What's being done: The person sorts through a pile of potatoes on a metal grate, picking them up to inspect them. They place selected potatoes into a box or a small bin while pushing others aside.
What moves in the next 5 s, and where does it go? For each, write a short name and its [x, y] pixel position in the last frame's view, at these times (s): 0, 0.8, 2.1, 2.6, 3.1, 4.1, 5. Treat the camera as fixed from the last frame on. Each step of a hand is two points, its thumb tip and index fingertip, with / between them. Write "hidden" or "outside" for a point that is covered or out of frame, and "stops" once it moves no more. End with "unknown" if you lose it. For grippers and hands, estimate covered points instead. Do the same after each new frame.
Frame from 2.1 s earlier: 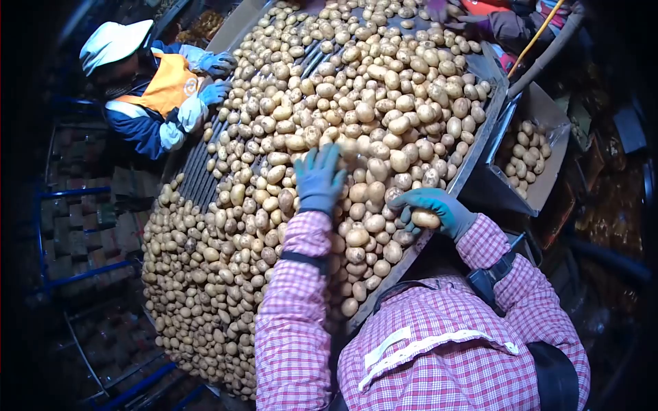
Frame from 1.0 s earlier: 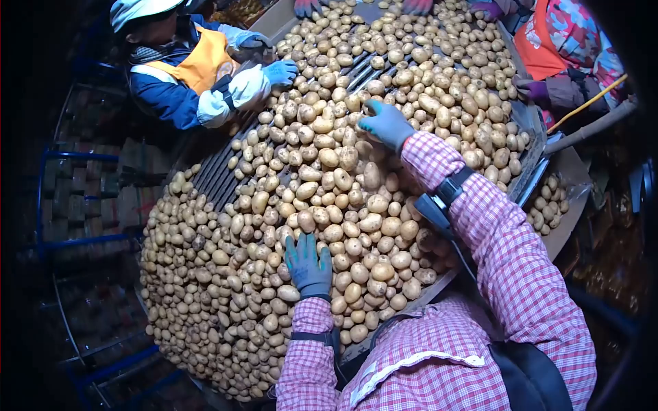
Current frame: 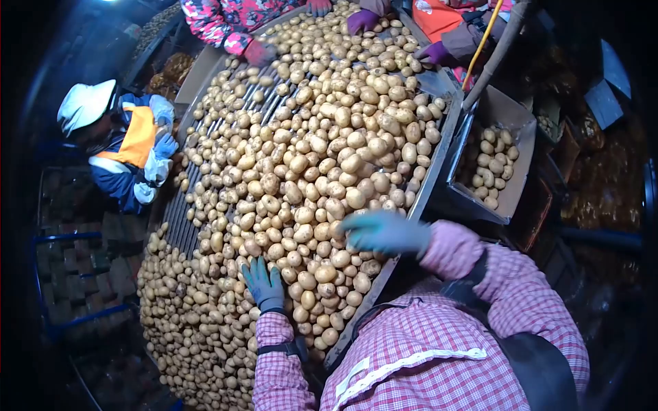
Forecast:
smooth oblong yellow potato: hidden [280, 384] [280, 384] [280, 384] [274, 376] [256, 301] [482, 230]
blemished tan potato: hidden hidden [287, 384] [287, 384] [287, 384] [268, 286] hidden
left hand: [275, 270]/[261, 258] [260, 343]/[246, 347] [257, 295]/[248, 287] [288, 394]/[264, 391] [289, 372]/[261, 376] [241, 306]/[248, 293] [317, 248]/[327, 245]
right hand: [349, 242]/[341, 232] [311, 357]/[299, 346] [292, 166]/[287, 158] [277, 343]/[282, 341] [310, 375]/[301, 371] [269, 306]/[264, 285] [494, 226]/[474, 227]

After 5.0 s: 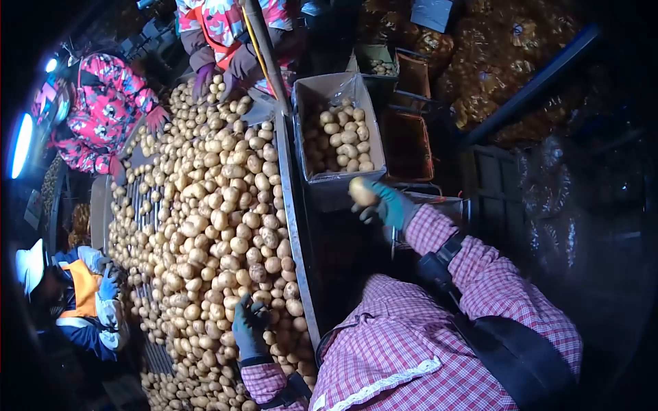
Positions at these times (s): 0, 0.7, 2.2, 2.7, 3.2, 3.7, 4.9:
left hand: [238, 302]/[247, 295] [247, 362]/[246, 351] outside outside outside outside outside
right hand: [368, 179]/[355, 194] [246, 270]/[241, 279] [255, 383]/[263, 380] [257, 389]/[262, 384] [262, 404]/[268, 401] outside outside

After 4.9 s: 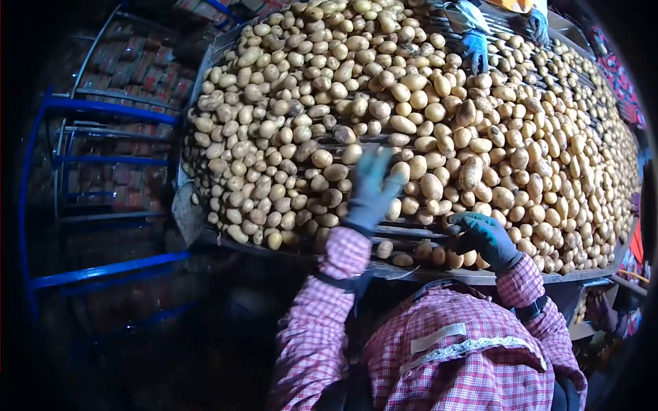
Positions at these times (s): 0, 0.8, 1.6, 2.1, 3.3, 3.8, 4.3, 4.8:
round dark brown potato: hidden hidden [404, 182] [430, 206] [450, 224] [458, 232] [460, 229] [467, 238]
oval tan potato: hidden hidden hidden [379, 146] [454, 203] [463, 213] [469, 207] [474, 218]
left hand: [400, 178]/[387, 151] [383, 181]/[375, 177] [394, 176]/[391, 162] [387, 150]/[382, 136] [376, 194]/[374, 174] [328, 168]/[314, 152] [418, 203]/[410, 180] [350, 161]/[338, 157]
right hand: [471, 220]/[455, 221] [478, 231]/[462, 229] [431, 190]/[411, 192] [435, 197]/[420, 190] [460, 189]/[442, 202] [471, 200]/[454, 207] [477, 196]/[451, 210] [484, 202]/[458, 217]

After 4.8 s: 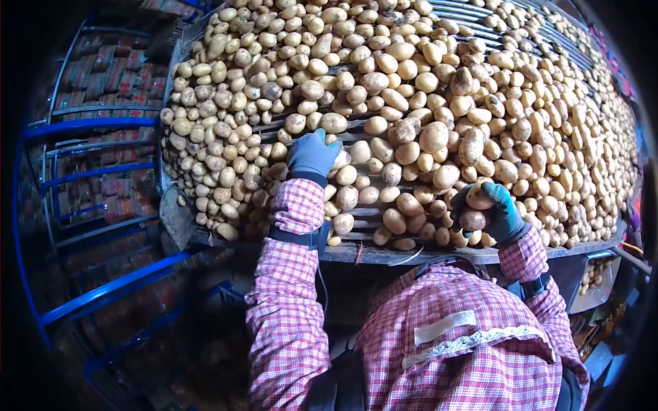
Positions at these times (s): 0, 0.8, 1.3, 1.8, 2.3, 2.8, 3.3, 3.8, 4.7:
round dark brown potato: [473, 220] [481, 233] [550, 302] [514, 340] hidden hidden hidden hidden hidden
oval tan potato: [480, 197] [488, 212] [563, 291] [521, 341] hidden hidden hidden hidden hidden
pale scuffed potato: [331, 141] [429, 177] [557, 282] [521, 334] hidden hidden hidden hidden hidden
round tan potato: hidden hidden hidden hidden hidden [457, 178] [372, 181] [397, 160] [565, 296]
large oval yellow potato: [434, 137] [434, 137] [434, 137] [434, 137] [434, 137] [434, 137] [416, 135] [463, 184] [557, 314]
left hand: [338, 142]/[324, 139] [425, 188]/[421, 157] [542, 291]/[558, 273] [547, 310]/[554, 301] [521, 284]/[525, 267] [460, 187]/[464, 163] [356, 154]/[383, 156] [389, 128]/[412, 134] [581, 296]/[579, 281]
right hand: [490, 180]/[461, 197] [499, 198]/[462, 199] [568, 296]/[560, 270] [527, 342]/[524, 335] [566, 264]/[555, 259] [513, 193]/[500, 186] [416, 152]/[422, 124] [480, 174]/[463, 169] [568, 296]/[556, 288]

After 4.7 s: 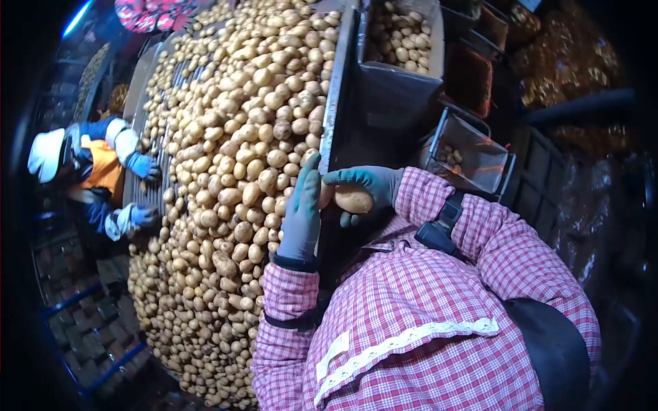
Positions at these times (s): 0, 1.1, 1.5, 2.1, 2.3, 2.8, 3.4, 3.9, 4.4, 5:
round tan potato: [325, 193] [371, 93] [384, 114] [356, 131] [368, 122] [441, 74] hidden hidden hidden hidden
large oval yellow potato: [354, 199] [399, 115] [422, 124] [502, 44] [511, 12] hidden hidden hidden hidden hidden
long knobbly potato: [224, 264] [224, 264] [224, 264] [224, 264] [224, 264] [224, 264] [224, 264] [222, 260] [219, 338] [225, 311]
plump pinkish tan potato: hidden hidden hidden hidden hidden hidden hidden hidden [241, 243] [230, 285]
left hand: [312, 175]/[316, 155] [388, 142]/[393, 151] [366, 122]/[353, 105] [362, 139]/[359, 121] [370, 119]/[366, 112] [381, 154]/[368, 138] [263, 273]/[259, 261] [224, 265]/[212, 257] [198, 340]/[206, 327] [203, 310]/[209, 297]
right hand: [329, 183]/[319, 204] [389, 87]/[368, 105] [394, 106]/[379, 123] [513, 45]/[499, 45] [461, 60]/[447, 61] [447, 65]/[438, 62] [231, 208]/[231, 204] [237, 268]/[239, 265] [242, 249]/[235, 235] [224, 288]/[227, 279]

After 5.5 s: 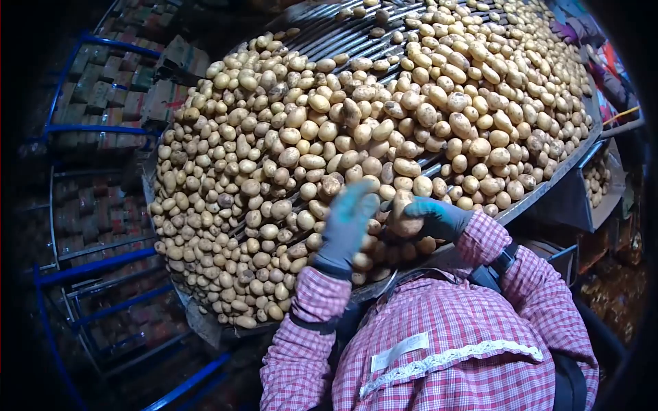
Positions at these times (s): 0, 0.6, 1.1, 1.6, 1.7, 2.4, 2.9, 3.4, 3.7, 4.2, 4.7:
long knobbly potato: [404, 211] [431, 208] [514, 207] [595, 300] [600, 310] hidden hidden hidden hidden hidden hidden
plump pinkish tan potato: [397, 224] [414, 223] [490, 223] [585, 295] [592, 304] hidden hidden hidden hidden hidden hidden
rough spotted potato: hidden [363, 192] [434, 183] [582, 243] [584, 258] hidden hidden hidden hidden hidden hidden
oblong brownish potato: hidden hidden hidden hidden hidden hidden [447, 130] [499, 163] [483, 136] [471, 136] [499, 178]
round pale yellow potato: hidden hidden hidden hidden hidden hidden hidden [417, 96] [405, 113] [381, 152] [448, 161]
left hand: [370, 198]/[369, 184] [347, 182]/[360, 175] [420, 162]/[440, 168] [587, 240]/[584, 239] [587, 257]/[585, 253] [523, 228]/[518, 225] [387, 219]/[389, 212] [425, 105]/[416, 87] [400, 111]/[411, 96] [379, 138]/[393, 131] [447, 141]/[455, 136]
right hand: [407, 207]/[389, 205] [434, 202]/[405, 205] [512, 200]/[479, 205] [597, 304]/[582, 280] [602, 320]/[594, 290] [598, 182]/[591, 171] [446, 145]/[445, 126] [494, 161]/[488, 146] [476, 107]/[470, 101] [450, 132]/[446, 123] [509, 134]/[477, 145]

